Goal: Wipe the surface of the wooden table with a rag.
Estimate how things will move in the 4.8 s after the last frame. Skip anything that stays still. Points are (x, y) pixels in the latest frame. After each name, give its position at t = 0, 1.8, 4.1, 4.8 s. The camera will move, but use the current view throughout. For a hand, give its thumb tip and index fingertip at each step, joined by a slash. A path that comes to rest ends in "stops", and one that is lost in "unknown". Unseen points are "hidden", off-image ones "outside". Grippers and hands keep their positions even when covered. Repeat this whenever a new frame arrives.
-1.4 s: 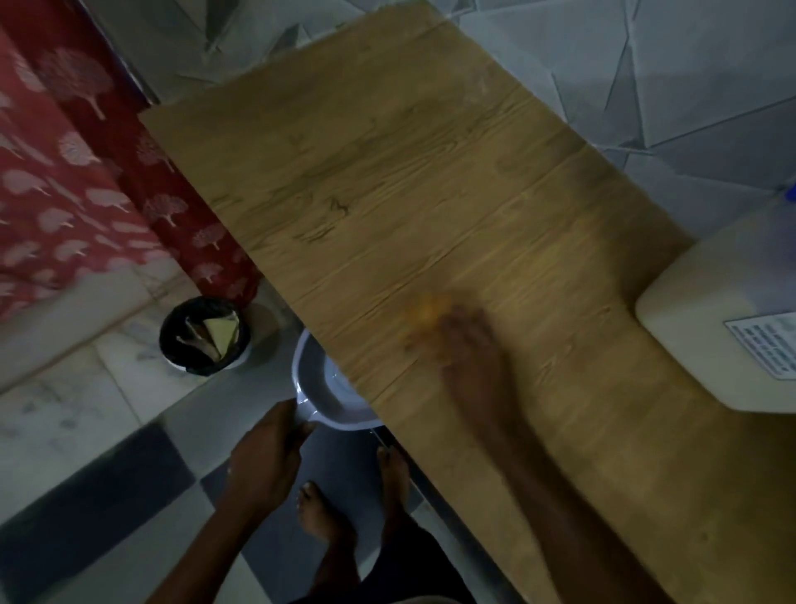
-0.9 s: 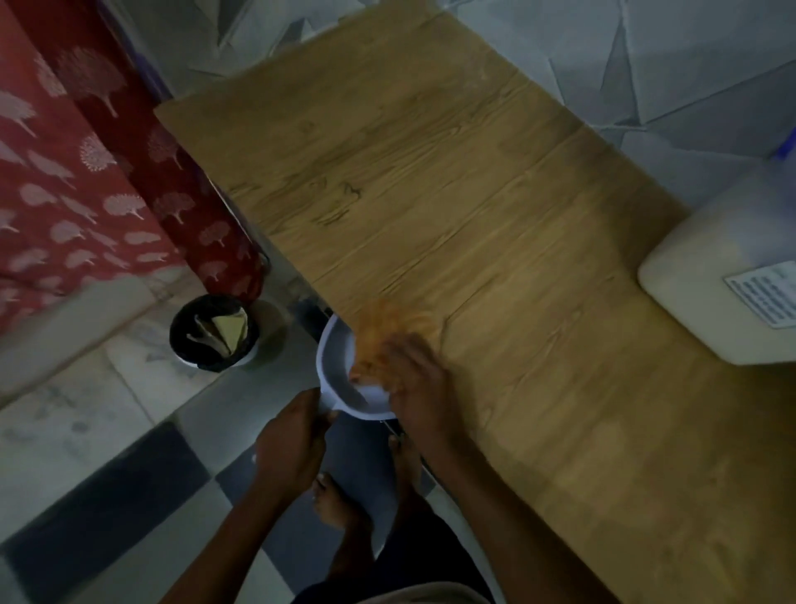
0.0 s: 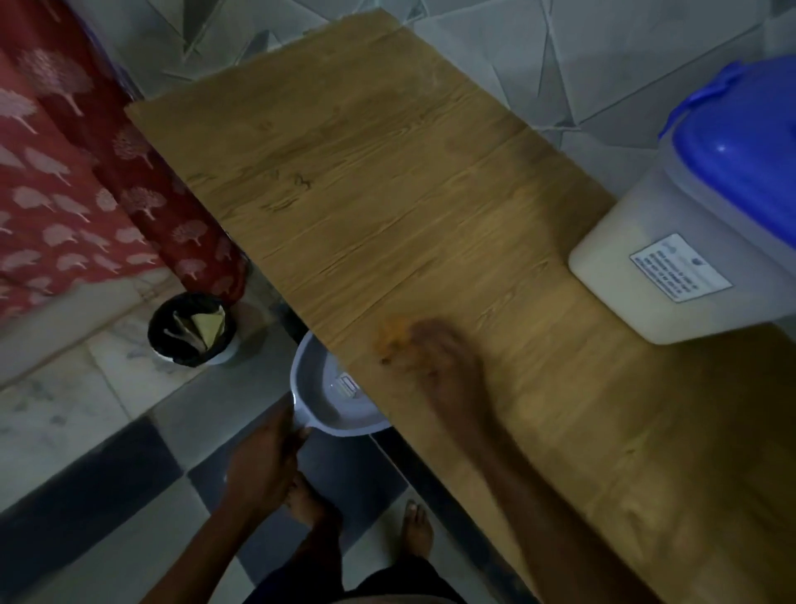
orange rag: (400, 340) (493, 517) outside outside
lavender plastic dustpan: (333, 391) (404, 510) outside outside
left hand: (307, 425)/(302, 402) (375, 571)/(372, 580) outside outside
right hand: (422, 353)/(416, 334) (495, 554)/(478, 543) outside outside

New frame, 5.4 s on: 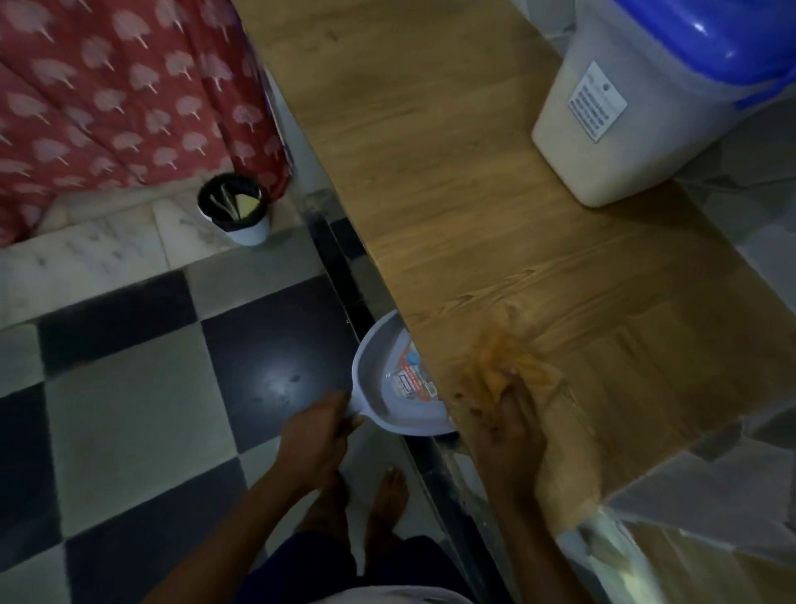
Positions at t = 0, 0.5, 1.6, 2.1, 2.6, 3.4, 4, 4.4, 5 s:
orange rag: (501, 371) (478, 297) (209, 115) (210, 122) (238, 176) (243, 184) (186, 98) (133, 3) outside
lavender plastic dustpan: (400, 380) (373, 334) (189, 156) (203, 155) (227, 196) (229, 198) (233, 187) stops
left hand: (361, 415)/(355, 407) (331, 378)/(326, 377) (151, 175)/(151, 180) (169, 174)/(171, 169) (192, 210)/(199, 205) (196, 216)/(195, 200) (164, 93)/(176, 105) outside outside
right hand: (481, 391)/(499, 378) (463, 317)/(470, 313) (216, 127)/(212, 118) (215, 123)/(216, 129) (245, 179)/(243, 176) (247, 191)/(245, 186) (191, 100)/(188, 92) (139, 13)/(143, 15) outside

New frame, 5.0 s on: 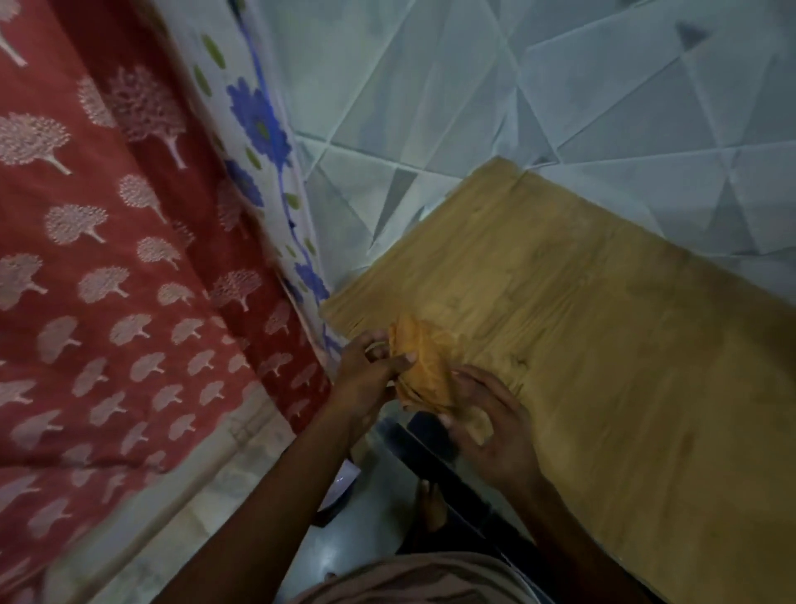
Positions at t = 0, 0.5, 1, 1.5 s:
orange rag: (427, 364) (473, 342) (470, 334) (487, 330)
left hand: (417, 356)/(395, 339) (459, 325)/(448, 301) (460, 319)/(460, 300) (490, 325)/(491, 309)
right hand: (448, 410)/(459, 373) (491, 343)/(498, 329) (479, 343)/(494, 356) (525, 351)/(524, 349)

